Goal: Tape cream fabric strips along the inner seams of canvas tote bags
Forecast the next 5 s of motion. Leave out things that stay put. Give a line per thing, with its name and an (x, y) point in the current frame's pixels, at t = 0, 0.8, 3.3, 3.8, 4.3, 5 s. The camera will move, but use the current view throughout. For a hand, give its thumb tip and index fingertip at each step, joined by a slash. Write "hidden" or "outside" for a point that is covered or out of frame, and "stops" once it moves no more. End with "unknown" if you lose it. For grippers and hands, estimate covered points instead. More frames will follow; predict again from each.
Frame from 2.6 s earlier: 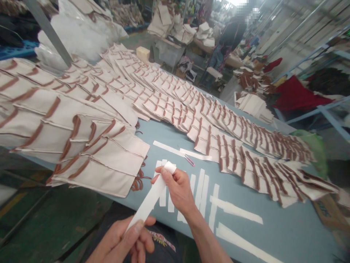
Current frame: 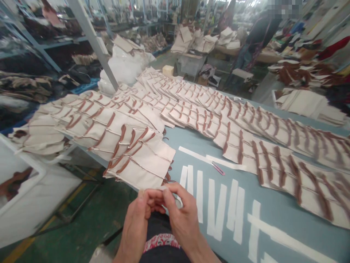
cream fabric strip: (171, 194) (174, 197) hidden (157, 187) (140, 204) (106, 201)
cream canvas tote bag with brown lining: (143, 168) (145, 170) (123, 168) (120, 206) (105, 227) (87, 211)
left hand: (147, 193)/(167, 202) (138, 159)/(134, 160) (147, 147)/(143, 148) (102, 181)/(119, 171) (97, 213)/(97, 219) (99, 208)/(99, 221)
right hand: (166, 190)/(161, 196) (177, 193)/(173, 204) unknown

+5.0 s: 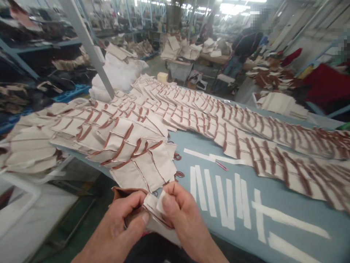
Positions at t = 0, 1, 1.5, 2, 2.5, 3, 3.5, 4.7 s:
cream fabric strip: (161, 202) (150, 197) (155, 203) (155, 209) (147, 212) (147, 217) (148, 215) (153, 204)
cream canvas tote bag with brown lining: (149, 213) (136, 187) (142, 193) (139, 196) (131, 194) (130, 193) (131, 191) (130, 211)
left hand: (150, 211)/(149, 224) (141, 184)/(138, 196) (145, 187)/(146, 196) (142, 193)/(138, 205) (142, 189)/(129, 202) (135, 181)/(127, 202) (140, 178)/(132, 198) (145, 197)/(149, 198)
right hand: (160, 198)/(162, 209) (156, 184)/(155, 188) (149, 191)/(158, 194) (133, 193)/(155, 197) (140, 190)/(147, 198) (136, 191)/(146, 196) (143, 194)/(147, 194) (154, 179)/(159, 187)

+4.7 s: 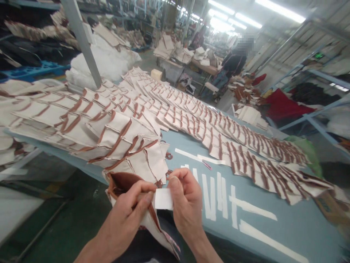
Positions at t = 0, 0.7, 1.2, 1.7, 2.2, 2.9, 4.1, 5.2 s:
cream fabric strip: (164, 199) (160, 213) (155, 215) (146, 226) (148, 216) (177, 224) (166, 213) (152, 225)
cream canvas tote bag with brown lining: (141, 208) (139, 220) (135, 219) (138, 223) (135, 227) (153, 228) (148, 222) (129, 211)
left hand: (154, 193)/(155, 194) (149, 208)/(153, 209) (145, 204)/(139, 205) (130, 230)/(113, 255) (127, 245)/outside (161, 201)/(146, 224) (156, 196)/(144, 217) (147, 216)/(144, 224)
right hand: (170, 175)/(168, 183) (152, 208)/(149, 200) (148, 210)/(146, 214) (137, 223)/(139, 232) (148, 209)/(148, 222) (168, 213)/(171, 227) (162, 202)/(164, 212) (151, 198)/(150, 207)

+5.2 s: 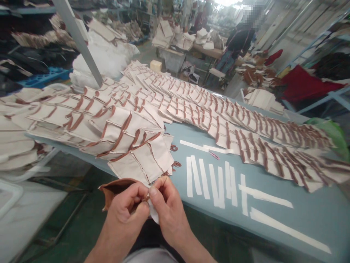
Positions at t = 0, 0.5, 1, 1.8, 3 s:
cream fabric strip: (154, 211) (159, 232) (151, 236) (138, 236) (150, 242)
cream canvas tote bag with brown lining: (131, 199) (146, 211) (140, 206) (145, 198) (150, 202)
left hand: (149, 203)/(147, 210) (147, 199)/(148, 208) (139, 211)/(144, 218) (125, 211)/(142, 208) (147, 214)/(133, 230)
right hand: (151, 186)/(153, 195) (152, 198)/(156, 195) (134, 211)/(146, 198) (141, 212)/(147, 210) (167, 212)/(164, 217)

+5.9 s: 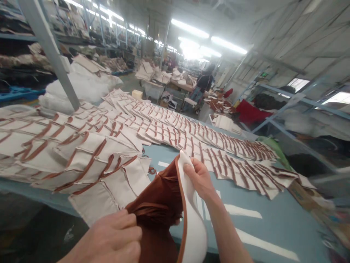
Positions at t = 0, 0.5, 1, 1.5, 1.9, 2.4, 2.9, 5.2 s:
cream canvas tote bag with brown lining: (170, 216) (133, 221) (96, 253) (109, 245) (118, 235) (107, 235) (97, 237) hidden
left hand: (137, 255)/outside (115, 236)/(128, 218) (97, 255)/outside outside (121, 251)/outside (113, 241)/outside (102, 229)/outside unknown
right hand: (183, 165)/(187, 172) (159, 202)/(165, 212) outside/(119, 262) (117, 251)/(129, 255) (127, 246)/(137, 248) (107, 255)/(120, 259) (98, 262)/(110, 262) (174, 167)/(177, 163)

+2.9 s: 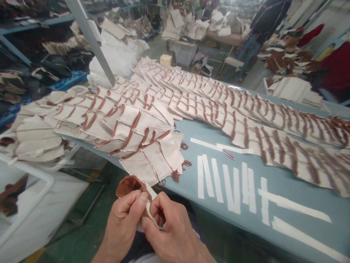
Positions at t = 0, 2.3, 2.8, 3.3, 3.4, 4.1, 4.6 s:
cream canvas tote bag with brown lining: (141, 199) hidden hidden (175, 173) (181, 176) stops
cream fabric strip: (206, 145) (203, 141) (206, 134) (202, 130) (196, 140) (194, 173) (165, 186)
right hand: (144, 220)/(154, 223) (207, 143)/(210, 140) (206, 134)/(208, 135) (209, 118)/(203, 129) (204, 127)/(198, 137) (207, 171)/(199, 175) (202, 160)/(194, 165)

